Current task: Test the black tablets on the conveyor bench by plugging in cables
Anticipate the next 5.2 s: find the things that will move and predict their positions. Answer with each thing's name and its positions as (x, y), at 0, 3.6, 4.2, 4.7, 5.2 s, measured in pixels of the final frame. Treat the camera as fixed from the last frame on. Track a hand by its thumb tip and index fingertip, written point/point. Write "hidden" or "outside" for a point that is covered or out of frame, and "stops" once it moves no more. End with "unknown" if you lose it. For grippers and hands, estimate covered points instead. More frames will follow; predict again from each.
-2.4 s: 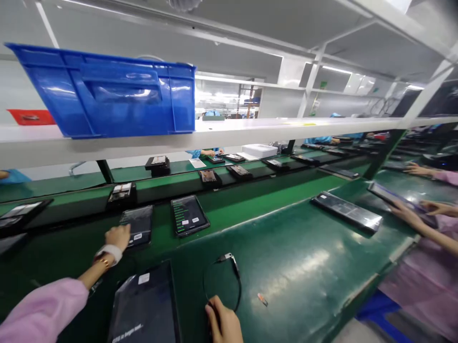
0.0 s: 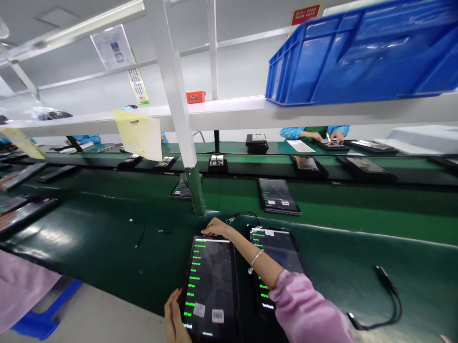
black tablet with stickers: (278, 267) hidden (290, 299) (291, 304) (292, 310)
thin black cable with metal end: (242, 214) (337, 271) hidden hidden (289, 237)
right hand: (201, 232)/(204, 235) (301, 238)/(291, 240) (264, 234)/(269, 237) (259, 238)/(267, 243) (263, 242)/(268, 247)

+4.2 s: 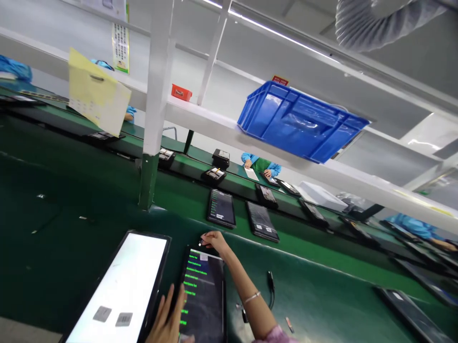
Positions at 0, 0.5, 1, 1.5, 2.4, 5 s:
black tablet with stickers: (203, 295) (203, 301) (202, 306) stops
right hand: (200, 236)/(204, 240) (196, 241)/(201, 245) (198, 245)/(200, 249) stops

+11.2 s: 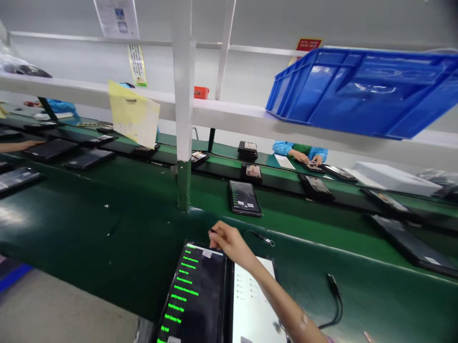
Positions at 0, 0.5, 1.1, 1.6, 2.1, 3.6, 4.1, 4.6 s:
black tablet with stickers: hidden (195, 300) (193, 293) (192, 284) stops
right hand: (208, 233)/(212, 237) (193, 239)/(198, 242) (188, 235)/(190, 237) (244, 307)/(253, 266) (244, 332)/(234, 310) (265, 327)/(280, 293) (267, 323)/(281, 292) (241, 240)/(245, 246)

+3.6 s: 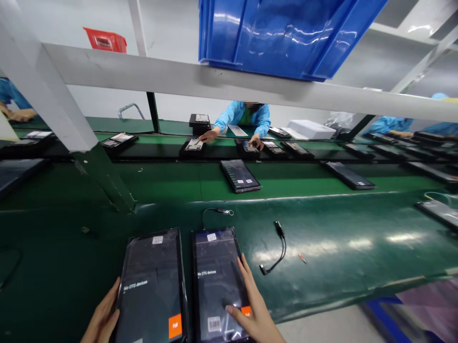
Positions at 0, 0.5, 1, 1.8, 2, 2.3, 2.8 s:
right hand: (229, 301)/(239, 262) (230, 296)/(240, 261) (203, 223)/(206, 228) (205, 225)/(207, 230) stops

